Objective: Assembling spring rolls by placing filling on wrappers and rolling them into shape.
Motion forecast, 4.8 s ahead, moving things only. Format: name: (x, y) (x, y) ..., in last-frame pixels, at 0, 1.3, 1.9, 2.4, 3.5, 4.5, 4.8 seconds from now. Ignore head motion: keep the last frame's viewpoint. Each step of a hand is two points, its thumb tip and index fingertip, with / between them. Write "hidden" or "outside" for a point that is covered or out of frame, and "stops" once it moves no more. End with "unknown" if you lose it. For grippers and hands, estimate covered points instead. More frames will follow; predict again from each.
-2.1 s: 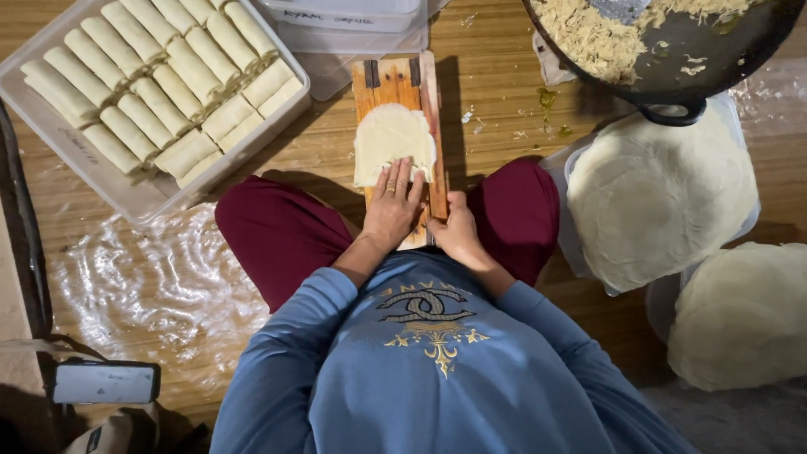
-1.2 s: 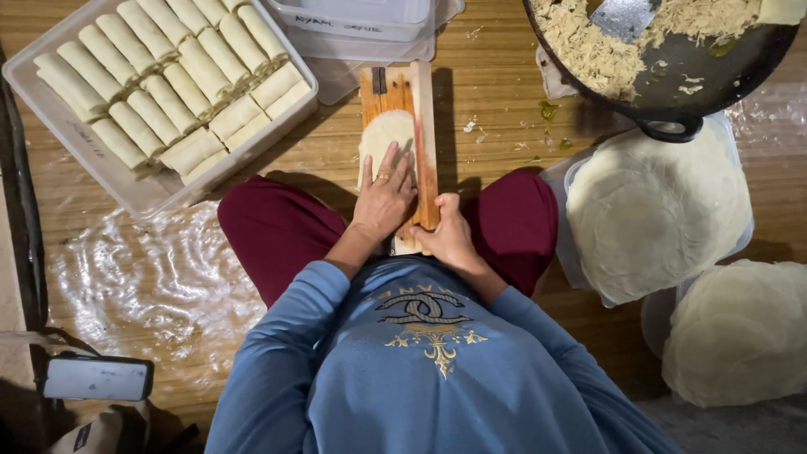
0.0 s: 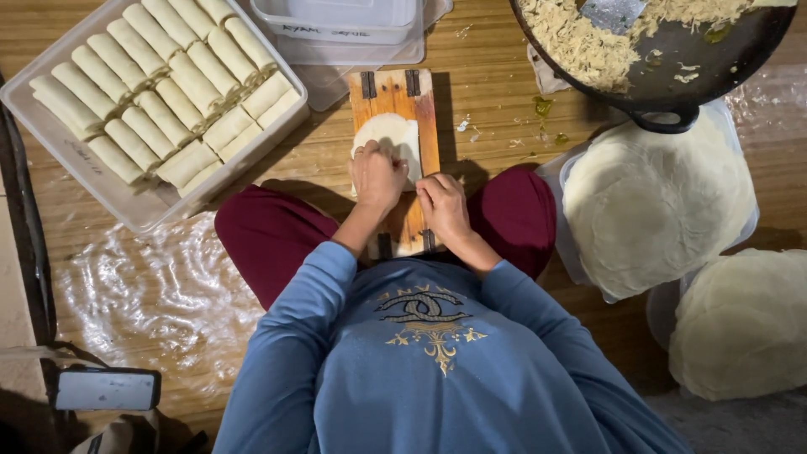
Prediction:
left hand: (404, 165)/(394, 165) (364, 199)/(358, 203) (377, 188)/(370, 186) (384, 187)/(383, 182) (398, 193)/(387, 181) (389, 172)/(388, 163) (391, 185)/(398, 161)
right hand: (418, 190)/(417, 188) (382, 194)/(381, 192) (378, 170)/(378, 164) (384, 156)/(384, 136) (414, 178)/(412, 170) (416, 170)/(410, 167) (411, 171)/(410, 163)

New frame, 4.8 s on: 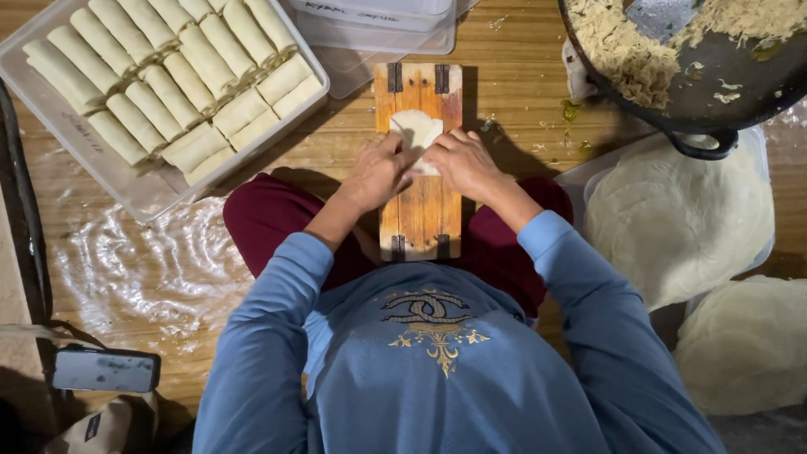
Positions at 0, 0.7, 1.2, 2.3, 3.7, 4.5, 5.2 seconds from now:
spring roll wrapper with filling: (416, 144) (421, 135) (419, 125) (420, 172) (386, 184) (183, 76) (178, 57)
left hand: (410, 182)/(420, 158) (409, 140)/(402, 125) (406, 132)/(398, 121) (411, 164)/(397, 155) (376, 179)/(370, 178) (170, 49)/(168, 58) (169, 33)/(153, 36)
right hand: (432, 169)/(431, 160) (436, 141)/(436, 134) (437, 134)/(439, 121) (432, 164)/(439, 153) (393, 207)/(390, 165) (402, 206)/(416, 165) (412, 221)/(425, 184)

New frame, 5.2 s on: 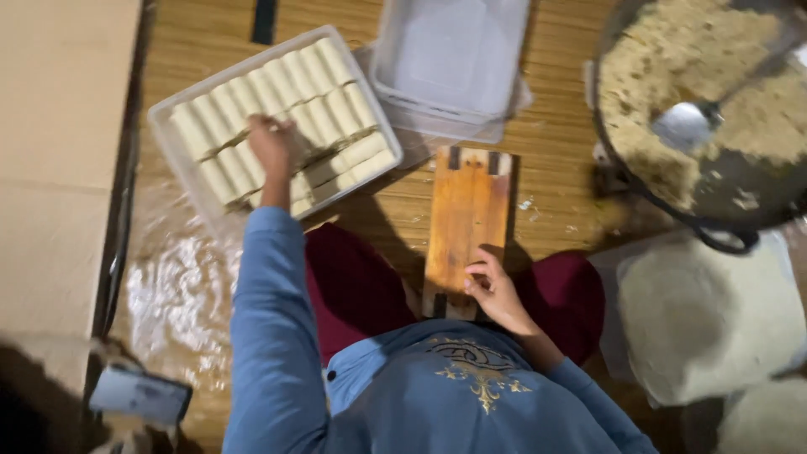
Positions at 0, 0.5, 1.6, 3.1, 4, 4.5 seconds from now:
thin round spring roll wrapper: hidden hidden hidden (698, 327) (773, 373) outside
left hand: (281, 119)/(269, 121) (452, 187)/(463, 162) (669, 377)/(709, 347) (666, 373)/(705, 349) (669, 373)/(703, 348) (665, 369)/(689, 345)
right hand: (467, 283)/(480, 250) (633, 320)/(633, 314) (691, 318)/(706, 324) (740, 323)/(729, 316) outside outside

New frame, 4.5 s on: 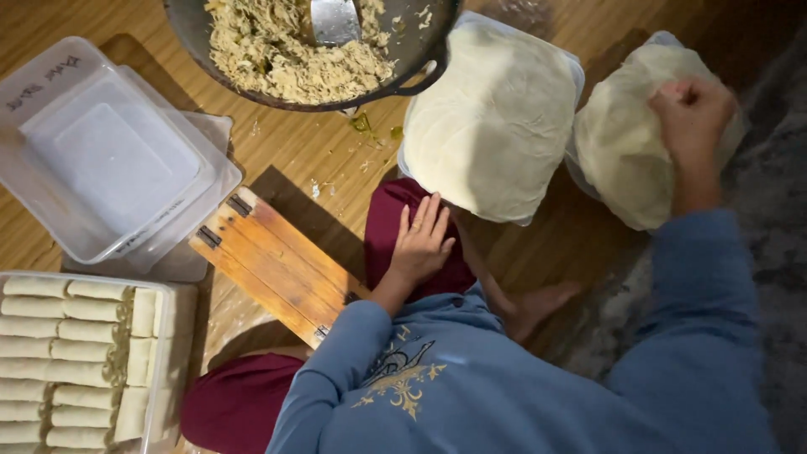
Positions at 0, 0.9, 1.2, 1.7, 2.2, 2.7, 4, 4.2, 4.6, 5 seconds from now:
thin round spring roll wrapper: (675, 107) (296, 227) (262, 260) (243, 289) (238, 294) (232, 335) (245, 284) (255, 278) (268, 257) (235, 228)
left hand: (451, 238)/(444, 207) (243, 236)/(274, 237) (249, 266)/(239, 258) (203, 302)/(192, 274) (183, 334)/(177, 303) (183, 361)/(175, 336) (204, 319)/(152, 314) (206, 320)/(201, 312) (227, 291)/(225, 271) (225, 277)/(224, 254)
right hand: (658, 93)/(670, 101) (289, 249)/(279, 242) (270, 319)/(253, 309) (224, 228)/(211, 231) (177, 219)/(196, 253) outside (239, 271)/(216, 280) (262, 267)/(246, 270) (274, 243)/(256, 243) (265, 228)/(250, 230)

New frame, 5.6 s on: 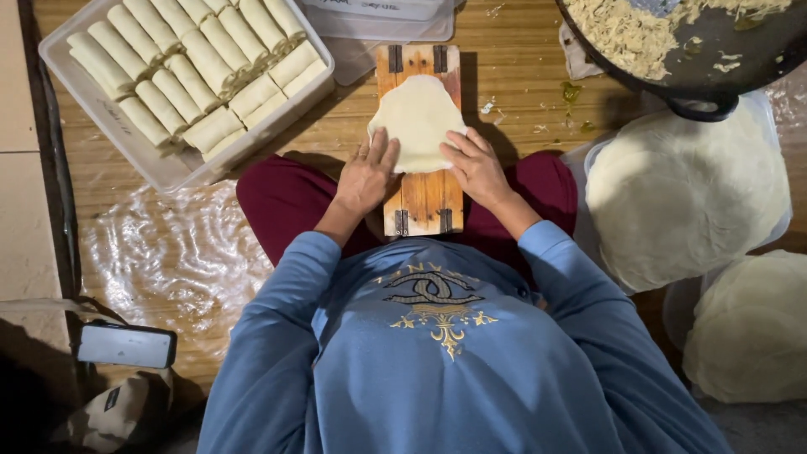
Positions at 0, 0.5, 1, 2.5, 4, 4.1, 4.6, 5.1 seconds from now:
left hand: (395, 174)/(395, 139) (424, 198)/(404, 142) (418, 191)/(394, 144) (396, 179)/(389, 171) (407, 160)/(401, 150) (407, 158)/(404, 149) (394, 165)/(400, 153) (390, 168)/(391, 154)
right hand: (450, 163)/(440, 146) (466, 184)/(457, 143) (656, 35)/(679, 9) (416, 169)/(407, 150) (419, 159)/(419, 151) (418, 159)/(419, 150) (428, 163)/(421, 152) (432, 164)/(431, 157)

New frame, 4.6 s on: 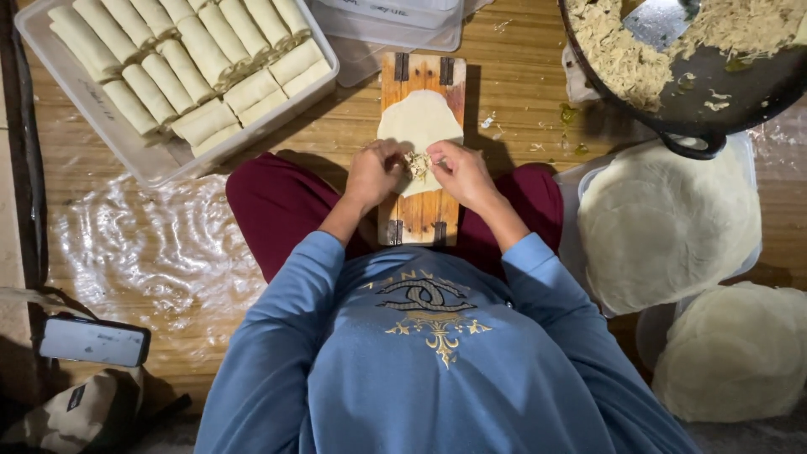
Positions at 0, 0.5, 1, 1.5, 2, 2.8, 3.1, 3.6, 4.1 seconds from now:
left hand: (400, 169)/(407, 157) (396, 172)/(398, 157) (420, 173)/(417, 164) (404, 179)/(400, 148) (406, 182)/(405, 147) (389, 174)/(391, 165) (389, 176)/(390, 168) (407, 174)/(403, 155) (411, 185)/(413, 181)
right hand: (434, 170)/(428, 159) (436, 171)/(435, 164) (434, 171)/(434, 164) (425, 180)/(419, 155) (424, 177)/(423, 162) (429, 180)/(430, 152) (424, 187)/(426, 148) (412, 180)/(421, 147) (424, 178)/(423, 145)

